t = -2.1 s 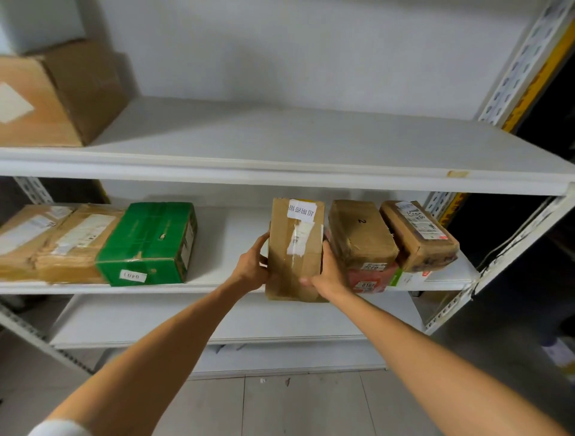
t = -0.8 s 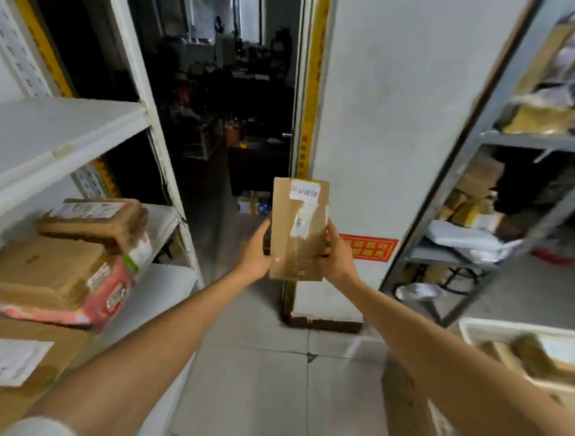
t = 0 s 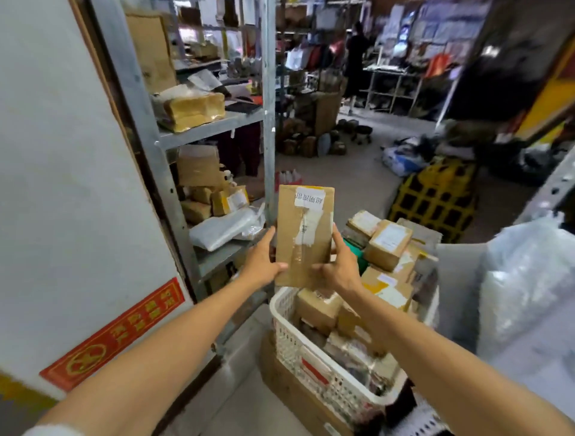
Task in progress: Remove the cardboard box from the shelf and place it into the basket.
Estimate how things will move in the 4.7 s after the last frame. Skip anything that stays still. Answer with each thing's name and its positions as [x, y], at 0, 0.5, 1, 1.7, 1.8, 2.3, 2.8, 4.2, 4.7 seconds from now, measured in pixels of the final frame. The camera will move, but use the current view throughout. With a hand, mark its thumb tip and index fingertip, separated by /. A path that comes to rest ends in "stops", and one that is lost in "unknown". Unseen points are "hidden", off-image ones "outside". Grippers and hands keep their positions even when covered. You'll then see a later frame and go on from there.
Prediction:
narrow cardboard box with torn label: [304, 236] [341, 210] [342, 227] [337, 248] [337, 249] [338, 250] [333, 240] hidden hidden
left hand: [291, 265]/[275, 225] [324, 229]/[325, 198] [323, 239]/[332, 217] [324, 253]/[331, 242] [321, 255]/[327, 242] [321, 254]/[327, 241] [328, 236]/[333, 228] outside unknown
right hand: [317, 268]/[330, 223] [338, 233]/[364, 205] [338, 244]/[360, 228] [335, 260]/[359, 246] [335, 260]/[359, 247] [336, 261]/[360, 248] [340, 239]/[351, 230] outside unknown

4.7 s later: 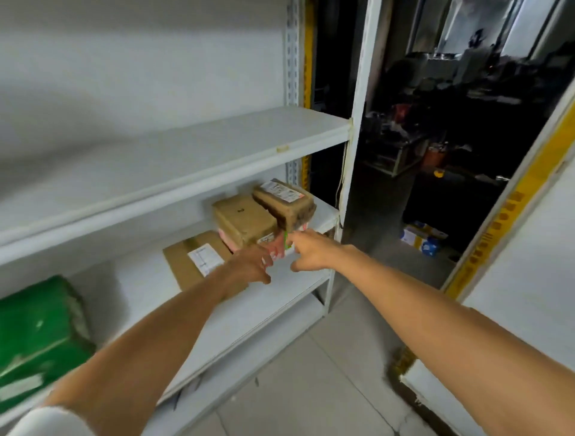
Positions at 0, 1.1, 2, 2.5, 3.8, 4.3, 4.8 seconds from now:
wide cardboard box with green tape: [201, 263] [201, 263] [199, 265] [183, 281] [285, 331] [465, 387] outside
left hand: [270, 281]/[271, 264] [197, 298]/[188, 289] [196, 303]/[170, 291] [172, 312]/[144, 294] [263, 345]/[266, 295] [415, 383]/[440, 322] outside
right hand: [293, 265]/[288, 250] [238, 279]/[233, 271] [219, 289]/[232, 258] [206, 298]/[210, 256] [292, 365]/[340, 334] outside outside

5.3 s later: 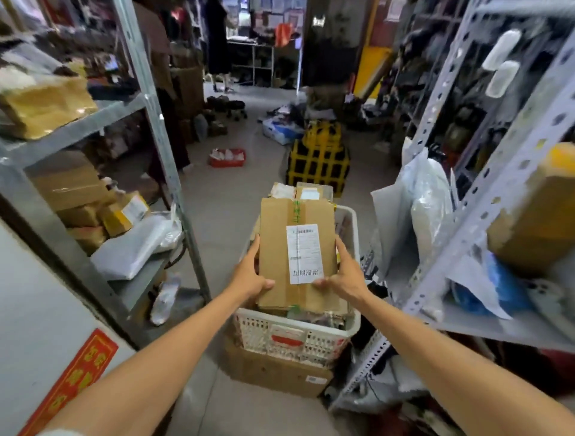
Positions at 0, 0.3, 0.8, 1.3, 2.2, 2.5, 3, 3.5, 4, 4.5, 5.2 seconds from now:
wide cardboard box with green tape: [297, 254] [301, 243] [313, 223] [313, 231] [315, 231] [314, 231] [312, 236] [312, 236] [312, 236] [312, 236] hidden
left hand: [277, 284]/[255, 235] [282, 271]/[268, 226] [294, 249]/[284, 214] [297, 250]/[292, 229] [299, 252]/[292, 231] [295, 250]/[290, 231] [300, 231]/[294, 219] [280, 227]/[278, 214] [217, 276]/[212, 258] outside unknown
right hand: [310, 285]/[333, 239] [312, 275]/[335, 236] [321, 251]/[337, 225] [324, 253]/[339, 237] [324, 250]/[342, 233] [322, 249]/[338, 233] [317, 241]/[329, 227] [306, 238]/[306, 221] [252, 261]/[247, 239] [77, 385]/[44, 353] unknown

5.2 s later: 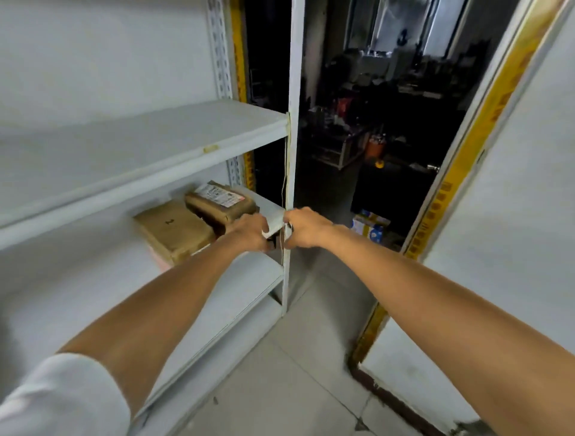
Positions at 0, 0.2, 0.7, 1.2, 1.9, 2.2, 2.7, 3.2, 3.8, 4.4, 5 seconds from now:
small cardboard box marked 2: [174, 231] [174, 231] [174, 231] [178, 228] [174, 234] [163, 235] [152, 237] [147, 246] [130, 273] [294, 298] outside
left hand: [269, 247]/[267, 230] [245, 241]/[240, 227] [171, 245]/[159, 235] [181, 240]/[160, 231] [161, 253]/[150, 234] [159, 244]/[142, 241] [158, 226]/[137, 237] [148, 241]/[125, 239] [121, 285]/[118, 262] [286, 310]/[294, 284] outside
right hand: [288, 247]/[286, 226] [253, 241]/[252, 219] [197, 233]/[194, 216] [189, 232]/[200, 219] [186, 226]/[199, 226] [170, 244]/[178, 244] [156, 237]/[158, 236] [153, 253]/[156, 234] [127, 295]/[132, 259] [287, 325]/[308, 292] outside

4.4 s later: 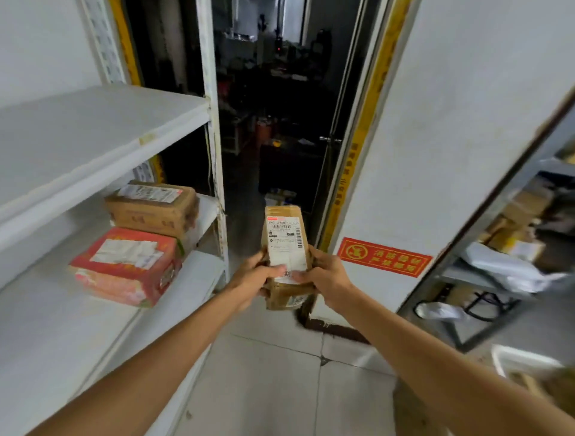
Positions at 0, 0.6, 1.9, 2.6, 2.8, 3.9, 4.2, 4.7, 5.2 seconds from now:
small cardboard box marked 2: [287, 256] [523, 290] outside outside outside [527, 407] [516, 405] [508, 397] [512, 411]
left hand: [285, 267]/[281, 246] [507, 301]/[517, 285] outside outside outside/[570, 378] [509, 386]/[540, 399] [496, 381]/[525, 396] [516, 372]/[523, 385] [547, 376]/[557, 380]
right hand: [292, 277]/[296, 248] [509, 309]/[527, 296] outside [572, 361]/outside [569, 380]/outside [528, 425]/[551, 423] [520, 422]/[539, 419] [508, 417]/[510, 416] [548, 399]/[556, 407]

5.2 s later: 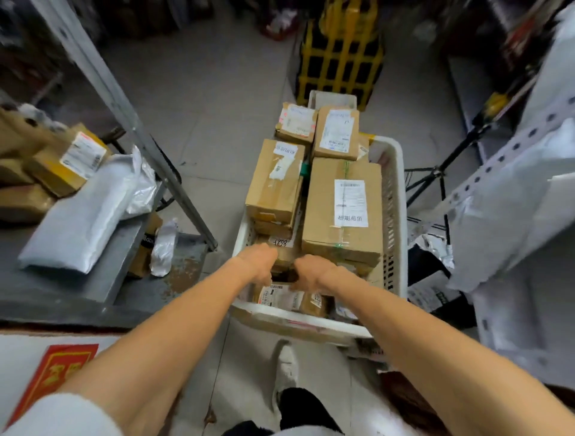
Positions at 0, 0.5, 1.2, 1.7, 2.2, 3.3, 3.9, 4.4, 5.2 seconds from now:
left hand: [268, 279]/[271, 265] [260, 325]/[255, 290] [134, 385]/[105, 344] unknown
right hand: [290, 288]/[294, 277] [282, 320]/[281, 281] [167, 380]/[142, 317] unknown

